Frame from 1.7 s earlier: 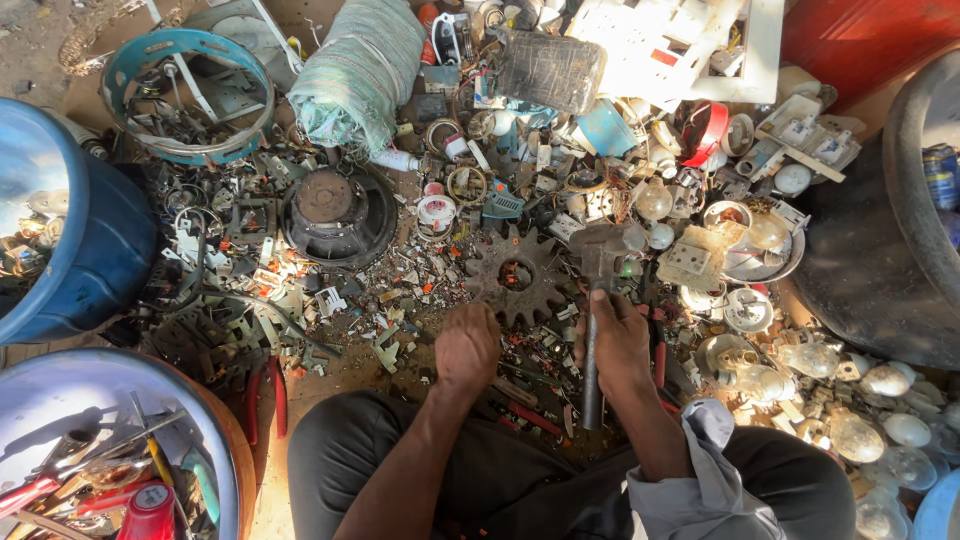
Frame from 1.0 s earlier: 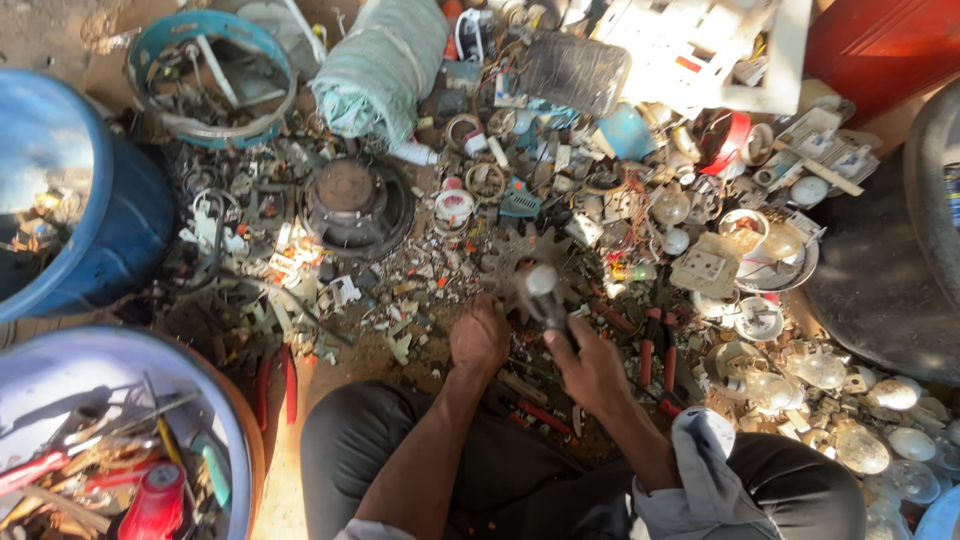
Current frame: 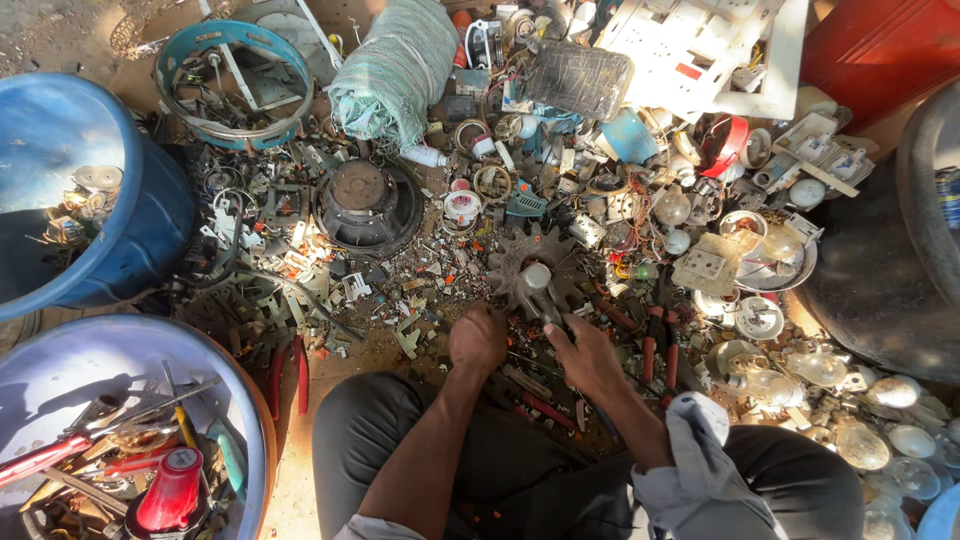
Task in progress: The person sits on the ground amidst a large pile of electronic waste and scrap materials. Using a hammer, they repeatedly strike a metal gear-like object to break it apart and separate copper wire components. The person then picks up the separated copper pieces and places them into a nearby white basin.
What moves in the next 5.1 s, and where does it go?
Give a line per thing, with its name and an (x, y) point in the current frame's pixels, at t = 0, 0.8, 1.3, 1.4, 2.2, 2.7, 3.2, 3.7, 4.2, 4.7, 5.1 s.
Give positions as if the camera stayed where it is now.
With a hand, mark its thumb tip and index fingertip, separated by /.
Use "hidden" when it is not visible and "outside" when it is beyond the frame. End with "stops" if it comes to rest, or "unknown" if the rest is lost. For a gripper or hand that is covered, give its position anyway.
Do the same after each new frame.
metal hammer: (552, 315) (557, 310) (556, 308) (551, 306) (541, 313) (550, 309) (558, 306) (577, 327) (564, 393) (574, 396) (574, 396)
handful of small copper bits: hidden hidden hidden hidden hidden hidden hidden hidden (533, 362) (632, 472) (600, 486)
left hand: (494, 314)/(489, 324) (489, 319)/(480, 325) (483, 332)/(473, 336) (485, 332)/(479, 336) (482, 325)/(476, 330) (482, 331)/(476, 344) (478, 324)/(470, 335) (473, 306)/(473, 318) (527, 343)/(535, 348) (609, 484)/(603, 476) (572, 440)/(612, 440)
right hand: (550, 326)/(554, 333) (557, 326)/(560, 331) (551, 325)/(553, 322) (545, 319)/(549, 324) (542, 327)/(549, 326) (549, 322)/(551, 327) (555, 324)/(555, 329) (571, 349)/(570, 356) (553, 402)/(562, 403) (655, 403)/(606, 396) (696, 486)/(605, 443)

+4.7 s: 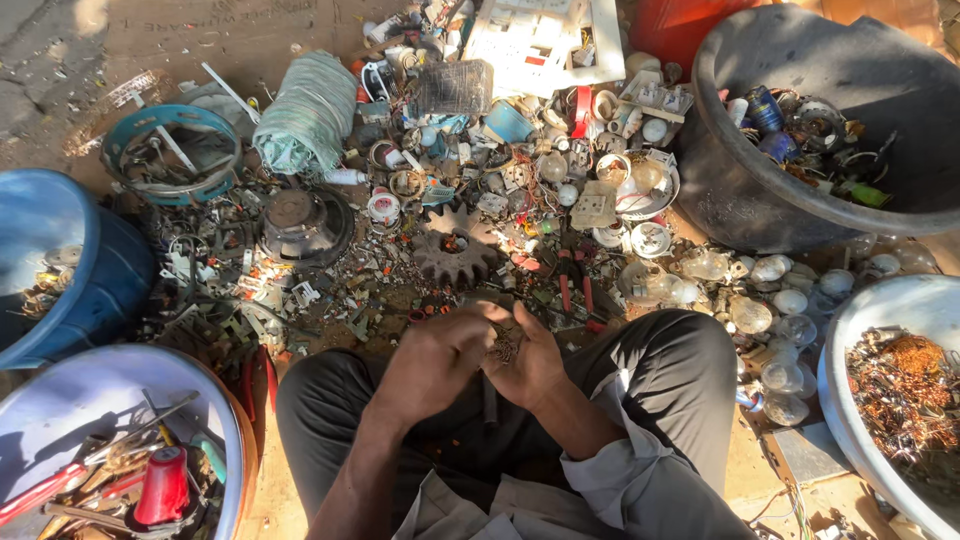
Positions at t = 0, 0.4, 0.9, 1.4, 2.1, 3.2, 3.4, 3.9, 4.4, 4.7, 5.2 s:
metal hammer: (489, 393) (489, 393) (489, 393) (489, 393) (489, 393) (489, 393) (489, 393) (489, 393) (489, 393) (460, 337) (472, 337)
handful of small copper bits: (506, 347) (482, 362) (506, 366) (574, 318) (638, 299) (639, 293) (651, 300) hidden hidden hidden hidden
left hand: (474, 346)/(472, 344) (466, 344)/(495, 334) (440, 337)/(509, 319) (395, 288)/(401, 310) (425, 293)/(422, 309) (433, 294)/(427, 318) (434, 294)/(428, 303) (422, 306)/(416, 309) (401, 311)/(396, 313) (392, 308)/(383, 309) (412, 305)/(413, 305)
right hand: (524, 299)/(484, 303) (529, 324)/(468, 320) (544, 336)/(506, 342) (642, 297)/(575, 276) (713, 292)/(647, 260) (732, 294)/(647, 254) (722, 295)/(654, 268) unknown

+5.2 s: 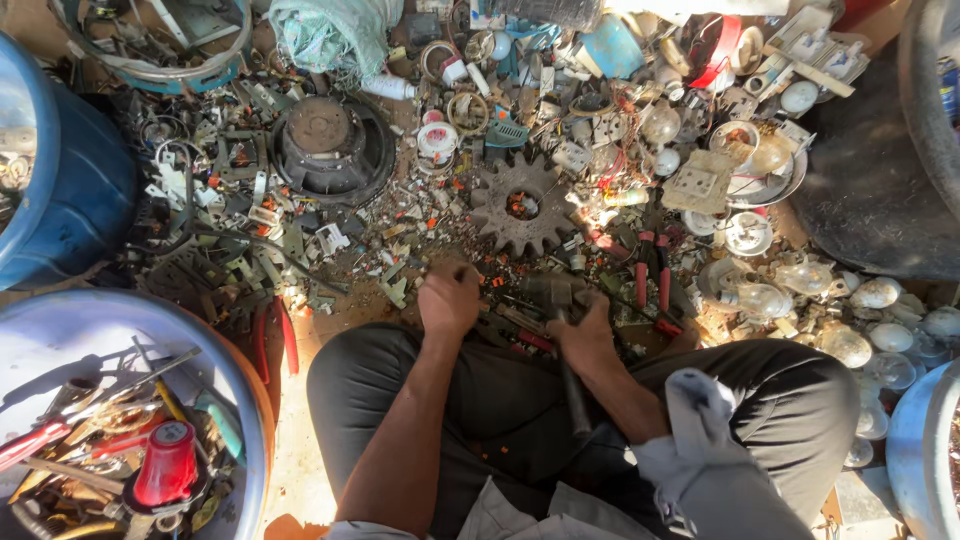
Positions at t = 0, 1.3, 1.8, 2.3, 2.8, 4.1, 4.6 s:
metal hammer: (564, 337) (652, 417) (652, 417) (652, 417) (652, 417) (576, 331) (571, 275)
left hand: (471, 267)/(471, 265) (503, 293)/(498, 272) (472, 271)/(478, 275) (487, 280)/(489, 282) (478, 276)/(472, 275) (501, 238)/(494, 242) (479, 243)/(481, 229)
right hand: (554, 331)/(583, 301) (587, 282)/(536, 293) (696, 287)/(599, 275) (885, 398)/(860, 391) (755, 325)/(758, 305) (553, 331)/(575, 321) (545, 309)/(548, 309)

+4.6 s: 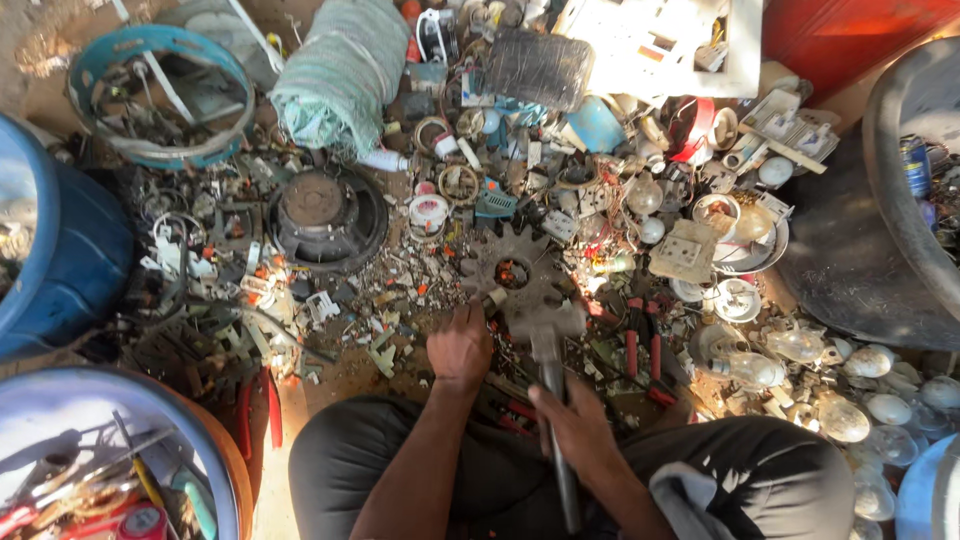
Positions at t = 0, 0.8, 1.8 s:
metal hammer: (552, 382) (523, 338) (521, 334)
right hand: (536, 390)/(540, 388) (524, 350)/(534, 324) (534, 354)/(543, 321)

